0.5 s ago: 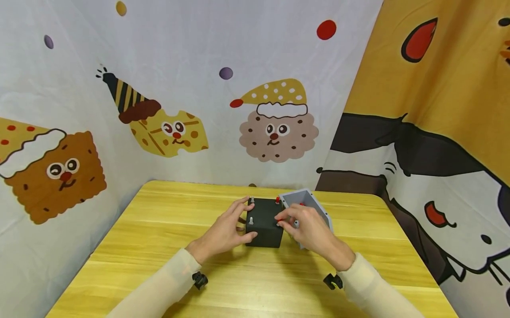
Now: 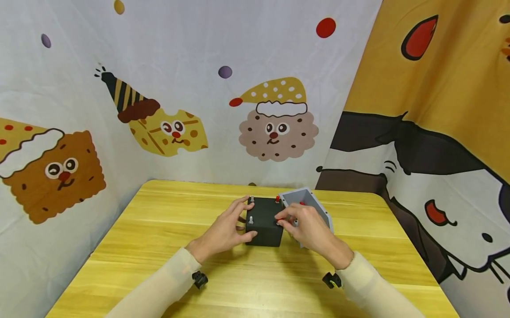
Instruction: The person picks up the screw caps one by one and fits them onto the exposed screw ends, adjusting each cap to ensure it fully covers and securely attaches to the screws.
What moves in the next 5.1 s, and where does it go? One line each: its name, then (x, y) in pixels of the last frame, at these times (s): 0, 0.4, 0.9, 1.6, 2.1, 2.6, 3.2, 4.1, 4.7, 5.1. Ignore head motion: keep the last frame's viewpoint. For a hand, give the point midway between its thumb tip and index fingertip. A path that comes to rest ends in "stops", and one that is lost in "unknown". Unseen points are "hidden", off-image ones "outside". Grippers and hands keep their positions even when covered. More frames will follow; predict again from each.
right hand: (279, 223) (278, 223) (278, 223) (282, 221) (287, 218) (294, 214) (303, 211) (312, 211) (310, 217) (310, 218)

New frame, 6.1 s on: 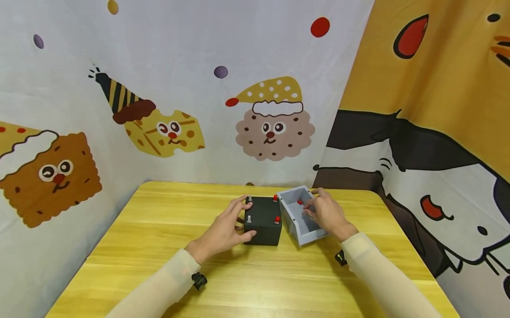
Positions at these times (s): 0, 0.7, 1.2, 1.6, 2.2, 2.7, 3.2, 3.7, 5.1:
red screw cap: (305, 208) (304, 207) (303, 204) (297, 204) (287, 205) (269, 207) (258, 210) (254, 214) (250, 216)
right hand: (307, 212) (306, 210) (304, 207) (298, 208) (287, 206) (270, 209) (259, 214) (254, 217) (249, 218)

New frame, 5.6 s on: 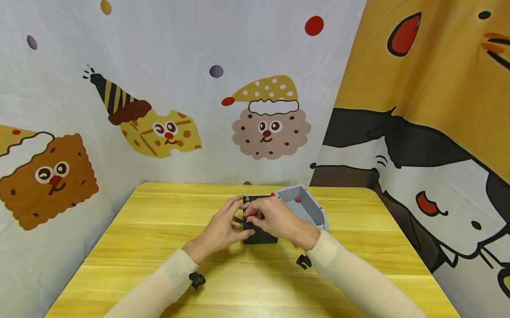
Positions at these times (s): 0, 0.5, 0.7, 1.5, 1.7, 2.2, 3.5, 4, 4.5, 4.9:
right hand: (247, 219) (247, 219) (247, 219) (247, 217) (247, 214) (251, 211) (277, 199) (287, 197) (294, 197) (296, 196)

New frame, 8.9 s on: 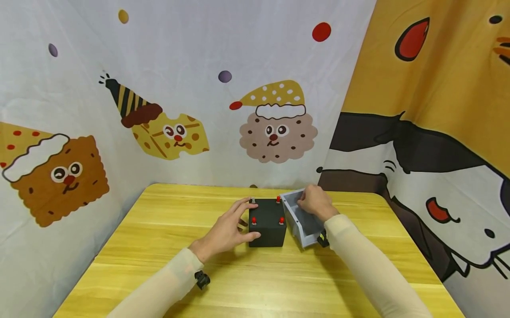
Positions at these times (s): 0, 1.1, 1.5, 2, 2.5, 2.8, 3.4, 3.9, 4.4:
red screw cap: (300, 201) (300, 196) (297, 195) (292, 195) (287, 194) (282, 194) (269, 194) (262, 195) (258, 192)
right hand: (303, 204) (302, 199) (301, 198) (292, 197) (288, 196) (283, 196) (269, 197) (261, 199) (257, 195)

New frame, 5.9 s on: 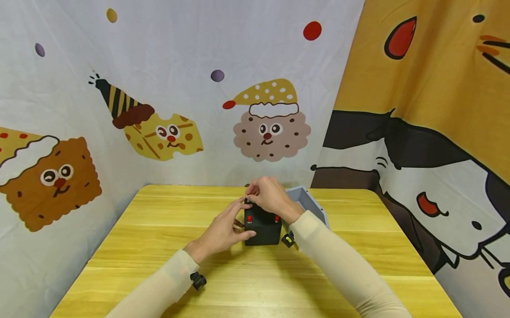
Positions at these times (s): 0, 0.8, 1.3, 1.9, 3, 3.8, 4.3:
right hand: (247, 196) (247, 198) (247, 198) (247, 199) (250, 198) (257, 198) (266, 200)

